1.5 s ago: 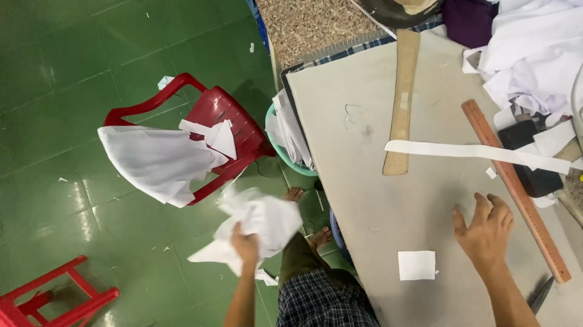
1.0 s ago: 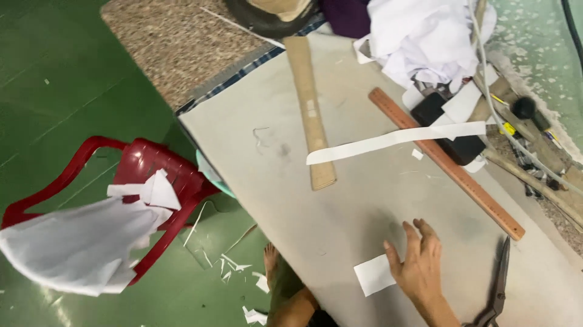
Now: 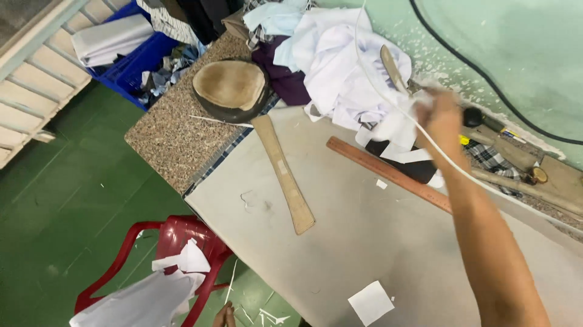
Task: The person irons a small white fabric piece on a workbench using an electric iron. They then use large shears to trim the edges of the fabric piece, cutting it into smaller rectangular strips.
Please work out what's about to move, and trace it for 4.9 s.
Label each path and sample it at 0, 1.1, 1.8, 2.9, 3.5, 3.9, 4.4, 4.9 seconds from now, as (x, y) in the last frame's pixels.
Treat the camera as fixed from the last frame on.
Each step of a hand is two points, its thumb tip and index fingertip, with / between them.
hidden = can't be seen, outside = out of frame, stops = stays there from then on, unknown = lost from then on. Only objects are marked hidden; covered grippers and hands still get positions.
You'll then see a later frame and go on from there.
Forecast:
small white fabric square: (371, 302) (371, 302) (384, 296) (378, 276) (391, 320) (385, 313) (376, 306) (378, 304)
large dark tailor's shears: (485, 288) (485, 288) (516, 310) (524, 307) stops
long white fabric strip: (405, 114) (431, 111) stops
left hand: (237, 306)/(236, 296) (264, 205)/(258, 181) outside/(393, 306) outside/(501, 313) (407, 326)/(422, 300) (335, 250)/(325, 222) (248, 219)/(228, 198) outside/(372, 316)
right hand: (422, 104)/(427, 90) (461, 200)/(452, 202) outside outside outside (476, 318)/(505, 313) (365, 325)/(386, 308) (407, 286)/(425, 272)

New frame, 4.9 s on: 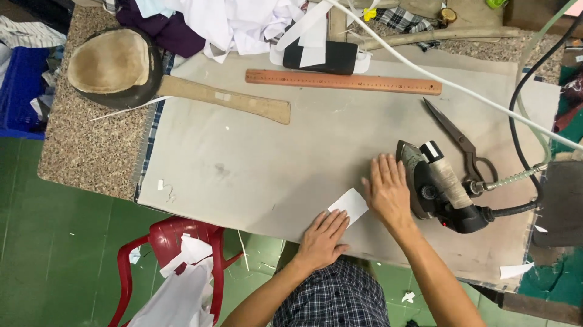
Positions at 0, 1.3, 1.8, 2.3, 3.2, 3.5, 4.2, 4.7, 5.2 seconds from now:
small white fabric square: (349, 206) (315, 199) stops
electric steam iron: (437, 187) (433, 186) (352, 214) (330, 199) (336, 196) (335, 195) (334, 194) (349, 213) (350, 213)
left hand: (350, 246)/(349, 218) (247, 205)/(237, 185) (309, 226)/(295, 197) (64, 213)/(24, 219) (280, 40)/(277, 33) (169, 14)/outside (285, 215)/(281, 197) (350, 167)/(369, 169) (314, 121)/(307, 95)
right hand: (364, 179)/(374, 159) (432, 177)/(448, 175) (343, 205)/(360, 196) (317, 191)/(338, 183) (313, 196)/(330, 179) (311, 186)/(332, 187) (322, 183)/(339, 181) (331, 204)/(347, 200) (333, 205)/(349, 201)

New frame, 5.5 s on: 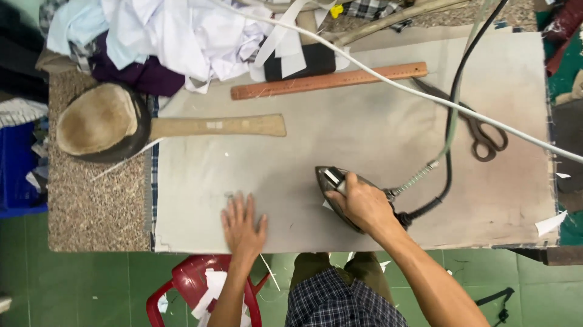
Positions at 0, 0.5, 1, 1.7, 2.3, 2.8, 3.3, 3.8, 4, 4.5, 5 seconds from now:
small white fabric square: (327, 204) (327, 204) (327, 204) (327, 204) (327, 204) (327, 204) (327, 204) (327, 204) (327, 204) (327, 204) (355, 192)
electric steam iron: (355, 199) (345, 194) (369, 195) (366, 191) (332, 203) (350, 189) (349, 190) (346, 225) (352, 200) (363, 185) (411, 212)
left hand: (266, 215)/(250, 194) (262, 215)/(239, 201) (317, 204)/(291, 182) (278, 210)/(258, 194) (233, 222)/(208, 213) (302, 221)/(295, 202) (241, 163)/(224, 148) (251, 207)/(233, 194) (291, 212)/(271, 193) (316, 213)/(292, 185) (373, 196)/(350, 167)
right hand: (331, 195)/(349, 185) (325, 189)/(341, 181) (550, 201)/(564, 188) (350, 182)/(367, 169) (302, 207)/(320, 189) (327, 176)/(351, 174) (330, 173)/(350, 176) (320, 230)/(336, 216) (330, 195)/(348, 188) (342, 177)/(360, 171) (391, 207)/(407, 202)

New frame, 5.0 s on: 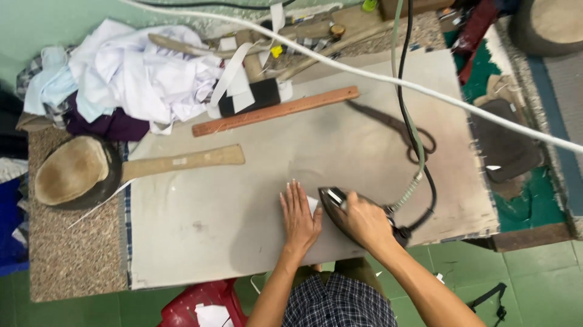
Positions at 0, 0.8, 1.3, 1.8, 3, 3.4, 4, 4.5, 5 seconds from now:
electric steam iron: (355, 217) (514, 135) (524, 132) (522, 133) (386, 201) (382, 231) (378, 249) (441, 281) (437, 166)
left hand: (322, 207)/(300, 184) (332, 197)/(313, 175) (325, 195)/(305, 174) (300, 200)/(293, 187) (245, 209)/(226, 194) (248, 209)/(227, 194) (250, 207)/(229, 191) stops
right hand: (337, 214)/(351, 208) (519, 111)/(545, 116) (455, 155)/(444, 137) (538, 134)/(568, 112) (404, 202)/(409, 185) (377, 226)/(391, 228) (373, 251)/(383, 239) (450, 286)/(453, 274) (419, 151)/(443, 142)

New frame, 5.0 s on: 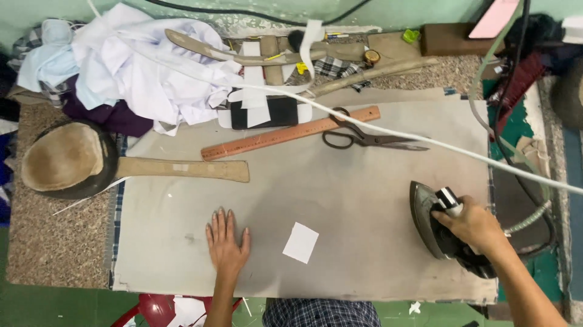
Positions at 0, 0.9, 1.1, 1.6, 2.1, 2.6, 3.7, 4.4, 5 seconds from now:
small white fabric square: (301, 243) (301, 243) (301, 243) (301, 243) (302, 248) (291, 232) (286, 236) stops
large dark tailor's shears: (366, 139) (366, 139) (366, 139) (370, 155) (373, 175) (371, 246) (357, 290) (340, 274) (341, 273)
long white fabric strip: (307, 64) (256, 136) (238, 135) stops
left hand: (246, 231)/(229, 211) (240, 226)/(225, 209) (241, 227)/(226, 210) (240, 233)/(226, 216) (310, 241)/(315, 215) (281, 229)/(283, 226) (297, 252)/(283, 228) stops
right hand: (434, 213)/(460, 206) (269, 159)/(265, 163) (318, 96)/(325, 80) (351, 189)/(347, 181) (367, 205)/(385, 188) (366, 289)/(362, 267) (365, 318)/(357, 320) (331, 305)/(333, 300) (332, 303)/(336, 295)

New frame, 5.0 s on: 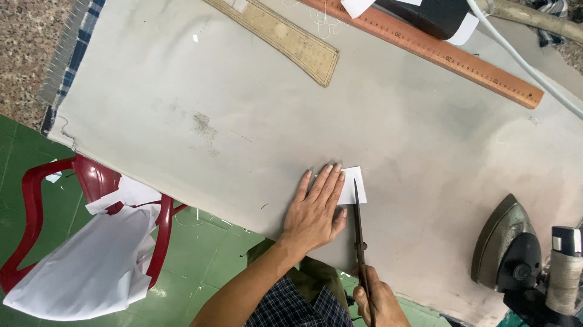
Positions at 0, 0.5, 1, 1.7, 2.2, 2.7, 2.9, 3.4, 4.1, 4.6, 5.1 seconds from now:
small white fabric square: (348, 185) (349, 185) (349, 185) (348, 186) (348, 186) (347, 186) (345, 186) (345, 186) (378, 216) (354, 208) (352, 205)
large dark tailor's shears: (360, 246) (362, 246) (363, 246) (364, 239) (366, 238) (370, 237) (373, 238) (421, 220) (435, 206) (386, 263) (355, 270)
left hand: (347, 211)/(343, 172) (348, 210)/(343, 172) (348, 210)/(343, 172) (347, 209)/(343, 172) (347, 208)/(344, 171) (346, 209)/(344, 172) (346, 209)/(344, 171) (351, 211)/(344, 172) (362, 257)/(380, 224) (341, 233)/(339, 199) (347, 245)/(340, 201)
right hand: (356, 283)/(350, 270) (358, 283)/(355, 272) (359, 282)/(357, 276) (360, 274)/(354, 273) (364, 275)/(361, 271) (370, 276)/(370, 273) (375, 275)/(373, 273) (399, 253)/(398, 244) (413, 235)/(423, 233) (380, 310)/(376, 293) (358, 304)/(342, 296)

